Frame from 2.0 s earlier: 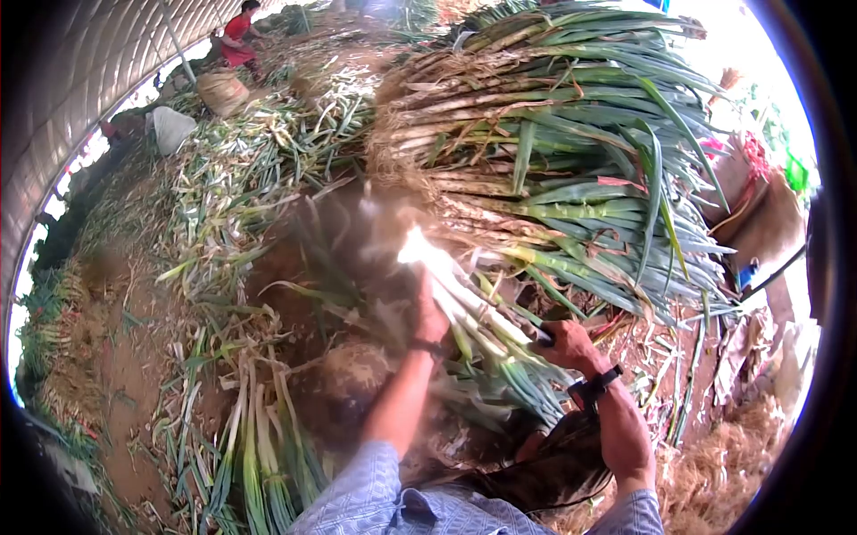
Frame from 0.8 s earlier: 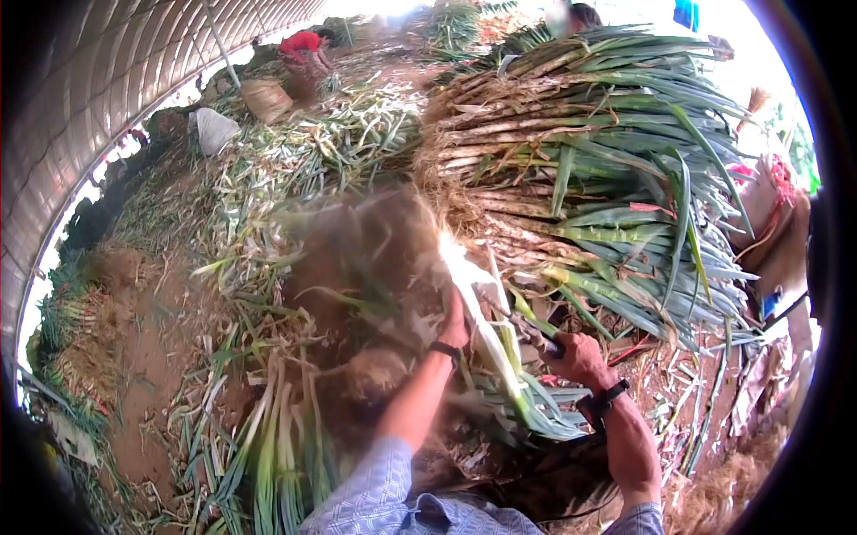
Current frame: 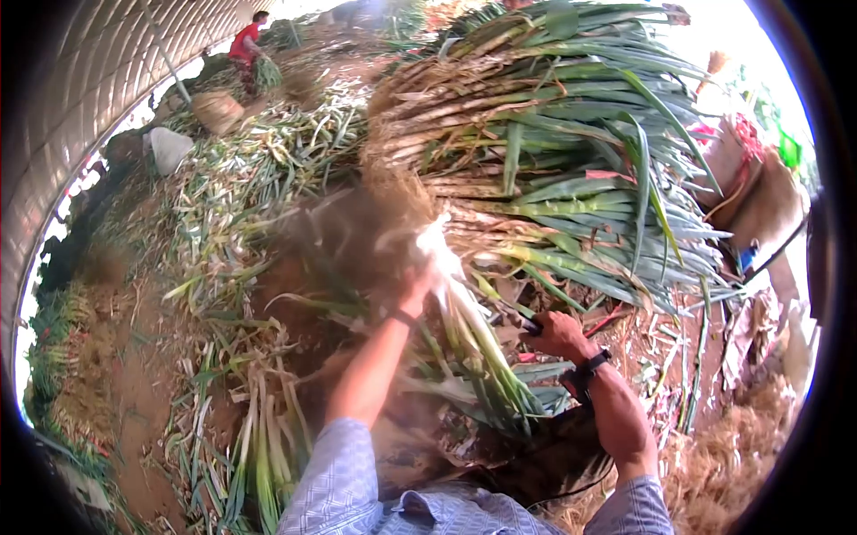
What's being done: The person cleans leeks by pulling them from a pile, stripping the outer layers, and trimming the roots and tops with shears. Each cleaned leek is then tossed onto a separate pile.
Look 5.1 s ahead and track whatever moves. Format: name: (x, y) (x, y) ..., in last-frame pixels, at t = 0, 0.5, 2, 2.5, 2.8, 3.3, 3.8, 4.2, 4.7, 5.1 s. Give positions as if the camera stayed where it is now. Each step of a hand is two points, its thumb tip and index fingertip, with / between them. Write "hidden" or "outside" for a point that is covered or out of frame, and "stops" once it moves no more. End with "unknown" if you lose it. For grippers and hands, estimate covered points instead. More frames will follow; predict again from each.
metal nozzle tool with black handle: (514, 316) (507, 307) (517, 306) (500, 299) (499, 294) (505, 294) (499, 298) (503, 302) (505, 312) (523, 360)
bunch of leeks: (471, 325) (470, 324) (461, 317) (458, 319) (457, 317) (458, 322) (457, 322) (458, 320) (453, 319) (445, 316)
left hand: (434, 258)/(432, 265) (431, 263)/(427, 263) (421, 240)/(422, 235) (427, 253)/(435, 244) (433, 256)/(439, 240) (439, 253)/(441, 246) (438, 259)/(444, 245) (446, 261)/(444, 244) (427, 258)/(430, 250) (416, 249)/(416, 248)
right hand: (524, 338)/(537, 332) (517, 328)/(529, 325) (529, 326)/(538, 326) (514, 316)/(527, 311) (513, 318)/(525, 314) (518, 317)/(529, 315) (519, 319)/(528, 318) (516, 324)/(529, 320) (516, 337)/(528, 329) (544, 379)/(555, 369)

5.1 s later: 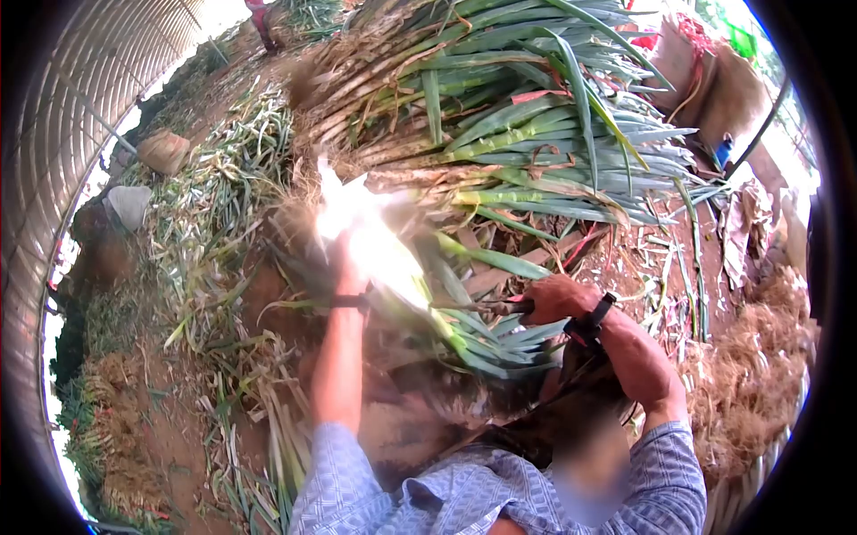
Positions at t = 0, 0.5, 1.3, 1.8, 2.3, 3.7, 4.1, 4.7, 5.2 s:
metal nozzle tool with black handle: (495, 308) (508, 333) (495, 332) (470, 313) (477, 272) (478, 295) (500, 240) (532, 212) (534, 221)
bunch of leeks: (406, 282) (409, 293) (405, 298) (399, 293) (398, 287) (185, 433) hidden hidden hidden
left hand: (357, 224)/(358, 224) (354, 221)/(357, 228) (355, 219)/(361, 221) (350, 221)/(359, 214) (348, 213)/(365, 208) (175, 393)/(159, 374) (297, 288)/(293, 291) (470, 167)/(434, 124) (468, 220)/(443, 179)
right hand: (522, 322)/(533, 308) (540, 342)/(538, 330) (528, 341)/(532, 330) (500, 326)/(505, 311) (494, 294)/(508, 287) (489, 316)/(502, 304) (507, 272)/(520, 279) (535, 249)/(543, 264) (544, 260)/(557, 274)

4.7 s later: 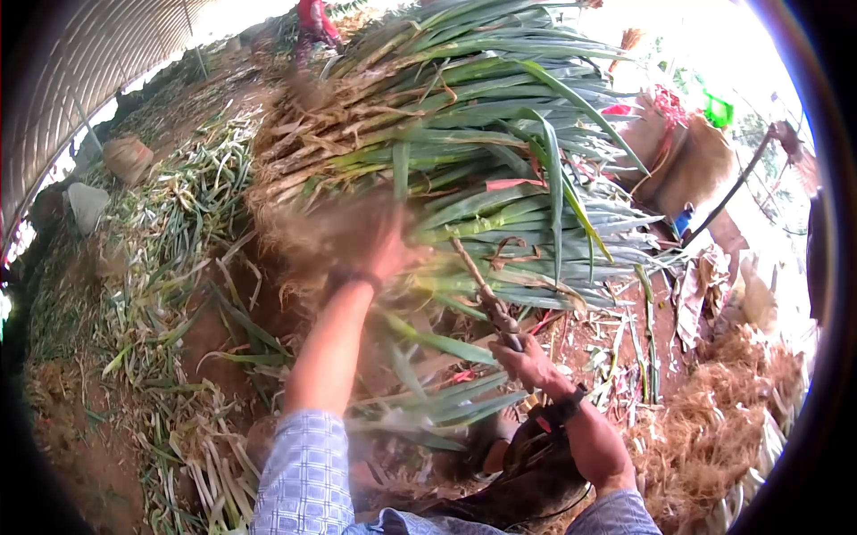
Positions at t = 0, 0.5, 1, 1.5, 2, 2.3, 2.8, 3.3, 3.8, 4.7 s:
metal nozzle tool with black handle: (493, 308) (495, 317) (474, 392) (459, 391) (448, 392) (440, 357) (439, 363) (407, 364) (362, 343) (412, 391)
bunch of leeks: (431, 265) (425, 286) (423, 332) (408, 351) (397, 352) (390, 328) (380, 332) (380, 328) (368, 332) (375, 337)
left hand: (432, 253)/(400, 201) (424, 308)/(403, 264) (378, 364)/(397, 343) (376, 381)/(348, 347) (358, 365)/(365, 362) (368, 316)/(369, 321) (333, 297)/(339, 299) (340, 321)/(345, 314) (342, 322)/(346, 319) (308, 309)/(319, 306)
right hand: (493, 346)/(499, 359) (502, 357)/(514, 369) (488, 419)/(492, 406) (476, 411)/(492, 402) (465, 412)/(479, 403) (451, 386)/(474, 385) (450, 389)/(470, 381) (416, 386)/(436, 383) (370, 359)/(388, 355) (433, 405)/(451, 401)

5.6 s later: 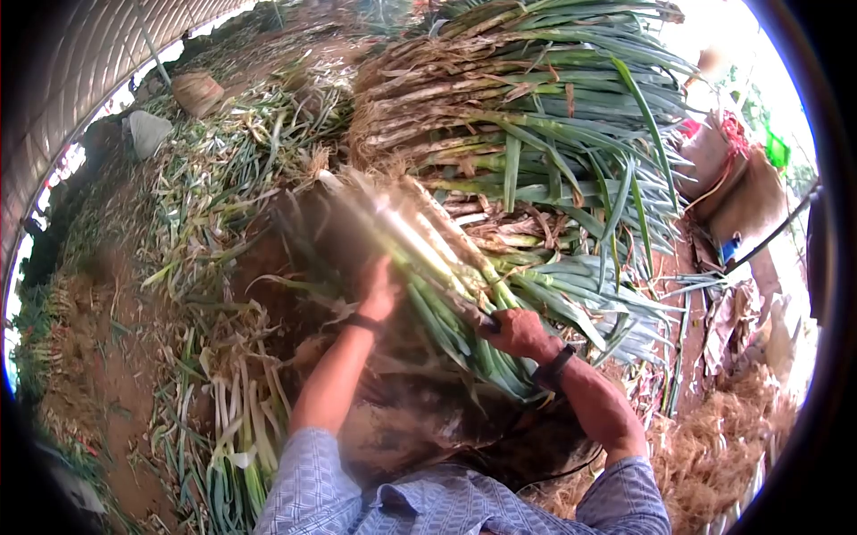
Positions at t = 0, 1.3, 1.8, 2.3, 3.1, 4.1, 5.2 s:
metal nozzle tool with black handle: (469, 312) (458, 299) (473, 306) (519, 342) (490, 305) (455, 270) (481, 290)
bunch of leeks: (437, 274) (428, 279) (433, 285) (443, 290) (431, 274) (431, 271) (436, 276)
left hand: (388, 257)/(391, 251) (405, 263)/(404, 269) (414, 268)/(410, 263) (420, 256)/(417, 254) (393, 234)/(397, 227) (406, 238)/(406, 236) (414, 243)/(411, 241)
right hand: (480, 329)/(497, 331) (464, 316)/(476, 315) (481, 326)/(494, 324) (530, 363)/(545, 362) (502, 322)/(518, 327) (461, 289)/(474, 287) (486, 310)/(499, 310)

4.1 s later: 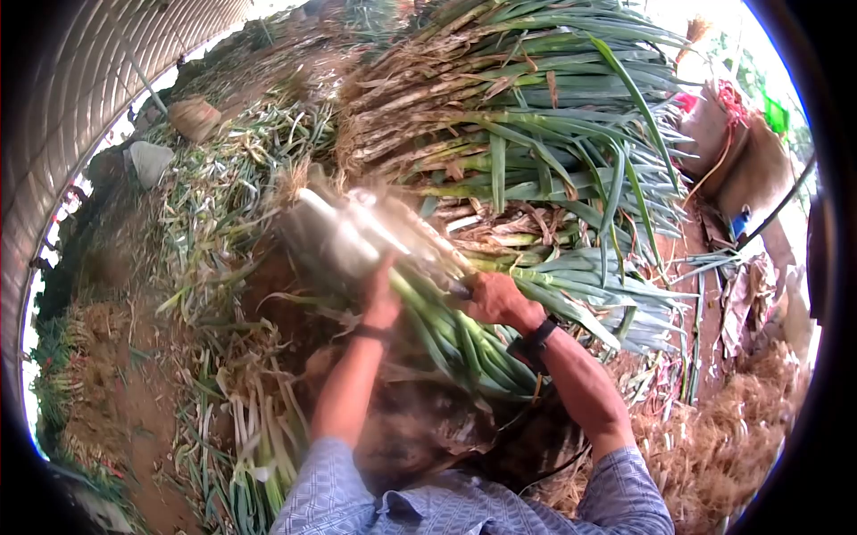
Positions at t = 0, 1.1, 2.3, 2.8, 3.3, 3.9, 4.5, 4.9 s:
metal nozzle tool with black handle: (442, 280) (473, 297) (437, 280) (464, 292) (511, 323) (536, 347) (490, 316) (499, 333)
bunch of leeks: (422, 281) (428, 285) (412, 277) (416, 281) (428, 296) (440, 304) stops
left hand: (393, 250)/(395, 248) (402, 255)/(401, 253) (406, 262)/(408, 259) (396, 255)/(403, 252) (401, 263)/(406, 258) (423, 281)/(421, 276) stops
right hand: (448, 299)/(464, 294) (478, 317)/(493, 315) (446, 303)/(457, 305) (470, 314)/(487, 310) (523, 347)/(537, 344) (545, 369)/(559, 367) (502, 335)/(519, 333) (511, 354)/(529, 351)

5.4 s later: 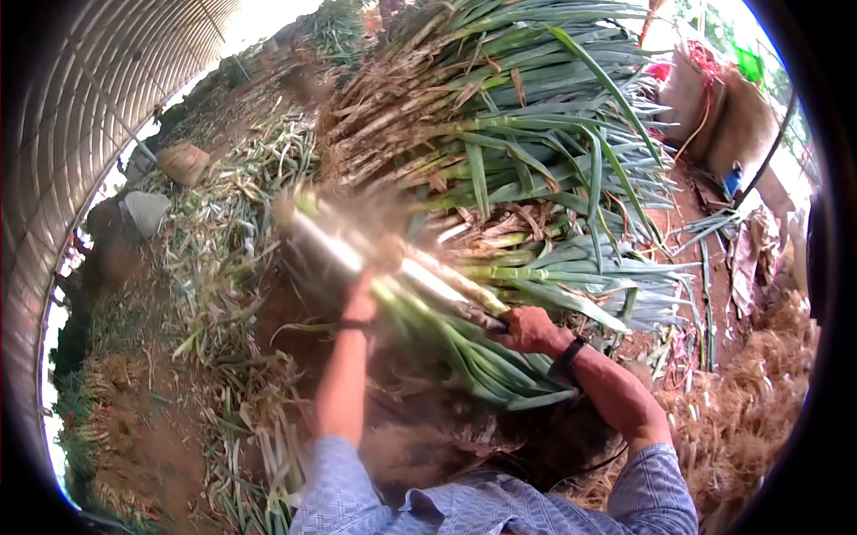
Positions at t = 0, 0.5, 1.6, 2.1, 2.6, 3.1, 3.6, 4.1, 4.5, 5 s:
metal nozzle tool with black handle: (474, 316) (470, 318) (457, 328) (454, 329) (442, 326) (415, 305) (411, 307) (423, 321) (441, 316) (476, 341)
bunch of leeks: (404, 297) (402, 315) (395, 316) (395, 316) (386, 315) (387, 318) (388, 321) (385, 316) (382, 317) (372, 311)
left hand: (375, 259)/(375, 255) (373, 282)/(380, 278) (366, 284)/(372, 277) (365, 285)/(373, 277) (364, 292)/(371, 285) (381, 296)/(387, 290) (387, 305)/(394, 301) (382, 301)/(390, 302) (381, 294)/(382, 288) (346, 279)/(350, 274)
right hand: (490, 334)/(502, 327) (485, 334)/(501, 328) (466, 339)/(487, 337) (463, 343)/(484, 340) (452, 335)/(468, 332) (424, 320)/(434, 310) (418, 324)/(437, 315) (441, 337)/(457, 330) (456, 335)/(476, 330) (499, 355)/(513, 350)

